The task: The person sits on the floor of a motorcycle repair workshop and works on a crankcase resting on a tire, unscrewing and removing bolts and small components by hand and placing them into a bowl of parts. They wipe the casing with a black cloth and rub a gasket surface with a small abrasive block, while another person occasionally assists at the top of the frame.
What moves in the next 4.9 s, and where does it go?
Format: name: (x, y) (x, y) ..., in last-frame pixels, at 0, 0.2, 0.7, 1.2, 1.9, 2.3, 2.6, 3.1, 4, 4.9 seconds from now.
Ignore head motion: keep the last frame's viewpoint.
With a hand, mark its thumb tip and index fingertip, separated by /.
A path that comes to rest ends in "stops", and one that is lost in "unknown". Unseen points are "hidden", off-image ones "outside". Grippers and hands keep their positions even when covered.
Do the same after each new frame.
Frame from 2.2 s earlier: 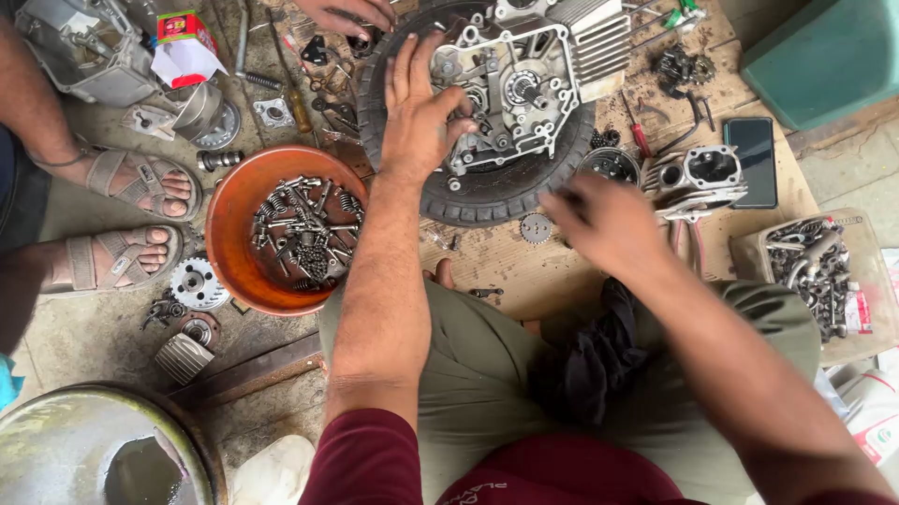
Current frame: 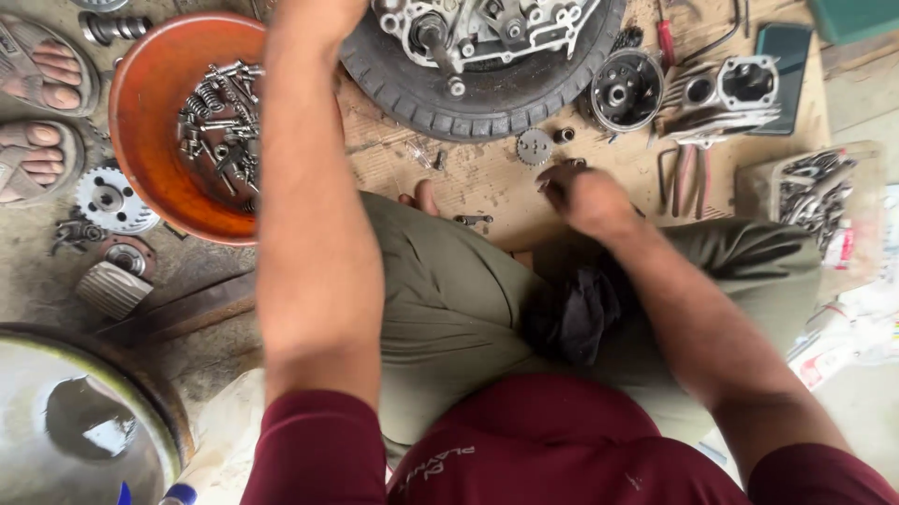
silver engine crankcase: (485, 25) (485, 25) (485, 25) (485, 25) (485, 25) (485, 25) (485, 25) (485, 25) outside outside
small metal lever with bolt and spring: (475, 220) (475, 220) (486, 200) (532, 140) (569, 106) (579, 109) (567, 113) (533, 102) hidden outside
right hand: (540, 185)/(538, 174) (496, 199)/(491, 188) (486, 212)/(452, 189) (510, 134)/(488, 124) (521, 136)/(524, 112) (532, 136)/(532, 107) (556, 139)/(560, 117) (638, 137)/(649, 126) outside outside

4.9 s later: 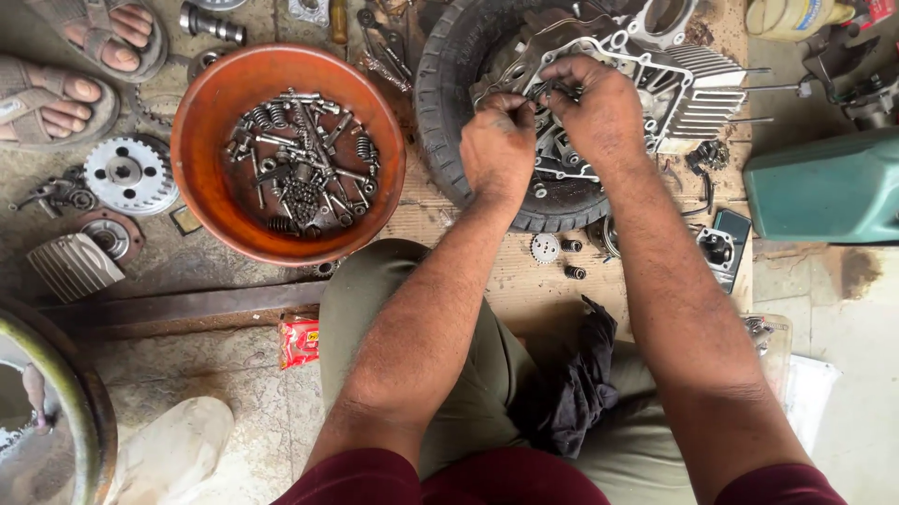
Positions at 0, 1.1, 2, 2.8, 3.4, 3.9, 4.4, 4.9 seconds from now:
silver engine crankcase: (601, 101) (587, 104) (595, 97) (589, 84) stops
dark L-shaped Allen key: hidden (596, 87) (559, 150) (567, 109) (549, 115) (539, 117) (548, 108) (547, 112)
right hand: (542, 98)/(546, 76) (601, 109)/(600, 99) (564, 120)/(564, 122) (544, 127)/(567, 100) (551, 148)/(574, 118) (543, 149)/(555, 125) (578, 116)/(581, 103) (558, 128)/(580, 154)

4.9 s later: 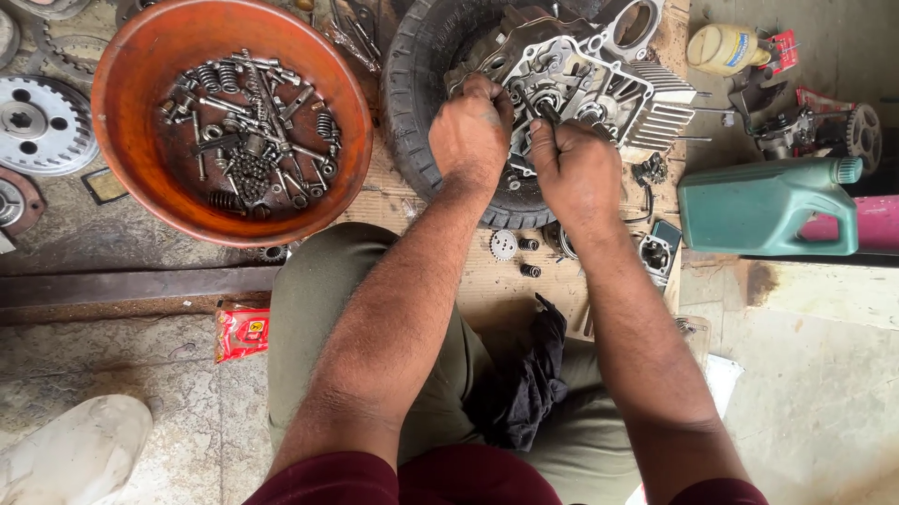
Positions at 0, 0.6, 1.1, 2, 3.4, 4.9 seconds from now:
silver engine crankcase: (567, 90) (564, 90) (563, 96) (563, 95) (574, 107) (574, 107)
dark L-shaped Allen key: (528, 108) (528, 110) (530, 103) (525, 136) (520, 121) (536, 102)
left hand: (502, 97)/(491, 98) (501, 96)/(489, 102) (502, 102)/(488, 94) (488, 105)/(486, 89) (499, 121)/(529, 81) (483, 127)/(533, 97)
right hand: (536, 126)/(553, 154) (528, 130)/(545, 125) (553, 129)/(550, 120) (528, 141)/(546, 128) (512, 164)/(524, 130) (558, 132)/(543, 122)

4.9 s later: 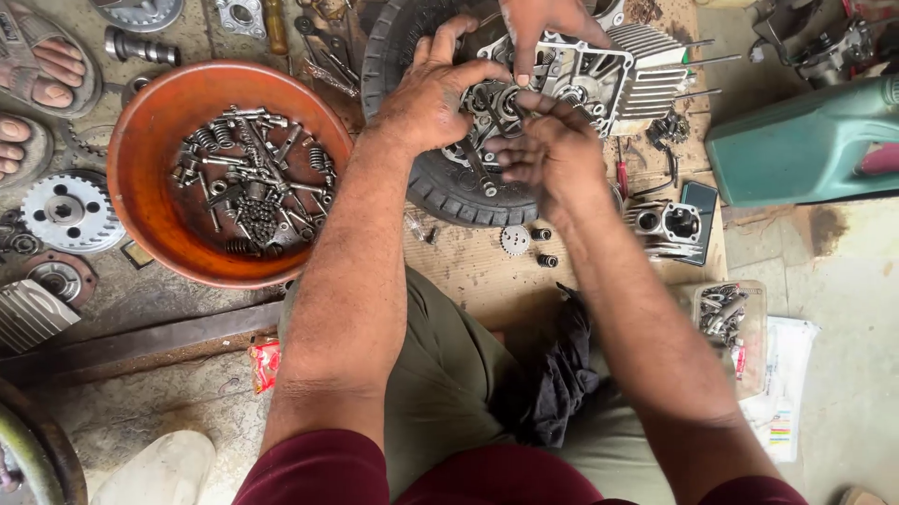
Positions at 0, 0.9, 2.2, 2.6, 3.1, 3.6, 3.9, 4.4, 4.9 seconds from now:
dark L-shaped Allen key: (503, 90) (489, 114) (477, 106) (482, 100) (489, 93) (521, 66) (521, 59) (512, 74) hidden
left hand: (462, 122)/(505, 83) (472, 109)/(495, 80) (465, 102)/(494, 79) (474, 111)/(493, 80) (467, 104)/(495, 79) (474, 104)/(492, 83) (474, 104)/(490, 84) (469, 100)/(489, 81) (466, 97)/(488, 78)
right hand: (531, 117)/(515, 108) (492, 140)/(526, 144) (459, 152)/(492, 122) (465, 103)/(503, 121) (507, 99)/(516, 120) (563, 37)/(547, 52) (579, 32)/(558, 49) (525, 73)/(525, 52) (494, 62)/(504, 34)

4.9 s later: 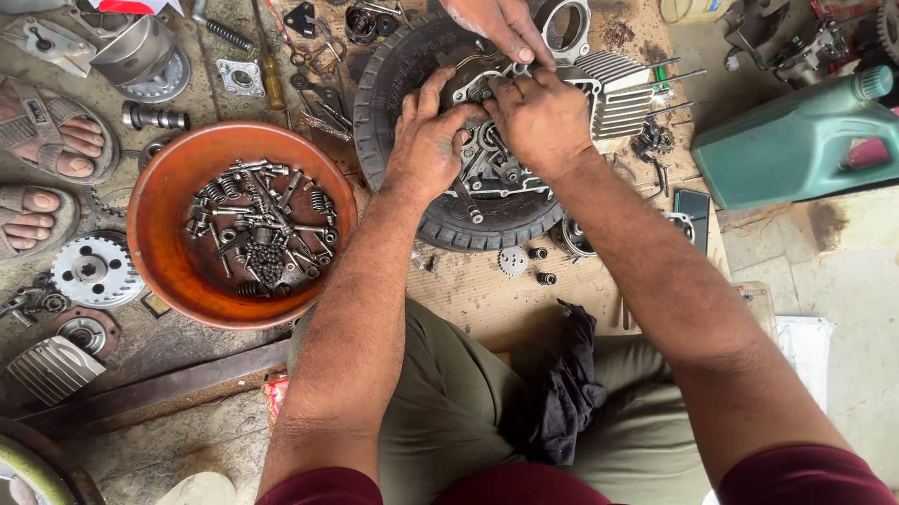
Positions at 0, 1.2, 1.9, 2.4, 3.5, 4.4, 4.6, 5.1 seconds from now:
dark L-shaped Allen key: hidden hidden hidden hidden hidden (500, 119) (490, 132) (466, 147)
right hand: (488, 104)/(495, 79) (588, 129)/(571, 105) (496, 101)/(494, 80) (503, 94)/(492, 83) (503, 92)/(497, 81) (533, 121)/(524, 94) (515, 146)/(514, 128) (494, 163)/(482, 156)

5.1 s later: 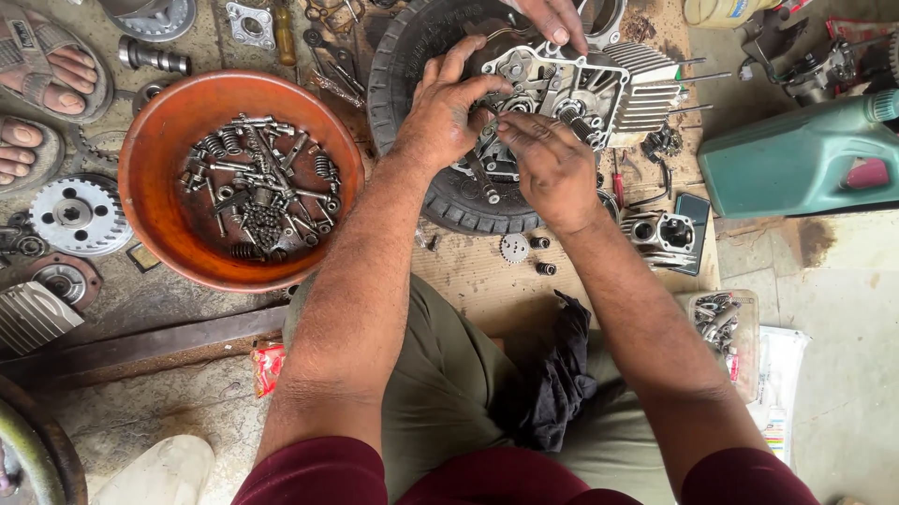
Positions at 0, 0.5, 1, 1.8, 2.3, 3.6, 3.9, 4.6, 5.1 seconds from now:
left hand: (491, 118)/(508, 95) (482, 117)/(510, 92) (485, 120)/(510, 93) (478, 114)/(507, 91) (476, 113)/(507, 91) (478, 113)/(507, 90) (479, 117)/(507, 90) (475, 122)/(511, 87) (472, 114)/(508, 85)
right hand: (517, 134)/(507, 125) (481, 157)/(497, 128) (534, 115)/(517, 136) (490, 127)/(497, 156) (473, 169)/(496, 134) (494, 138)/(520, 160) (495, 126)/(491, 150) (497, 109)/(522, 132) (522, 129)/(528, 125)

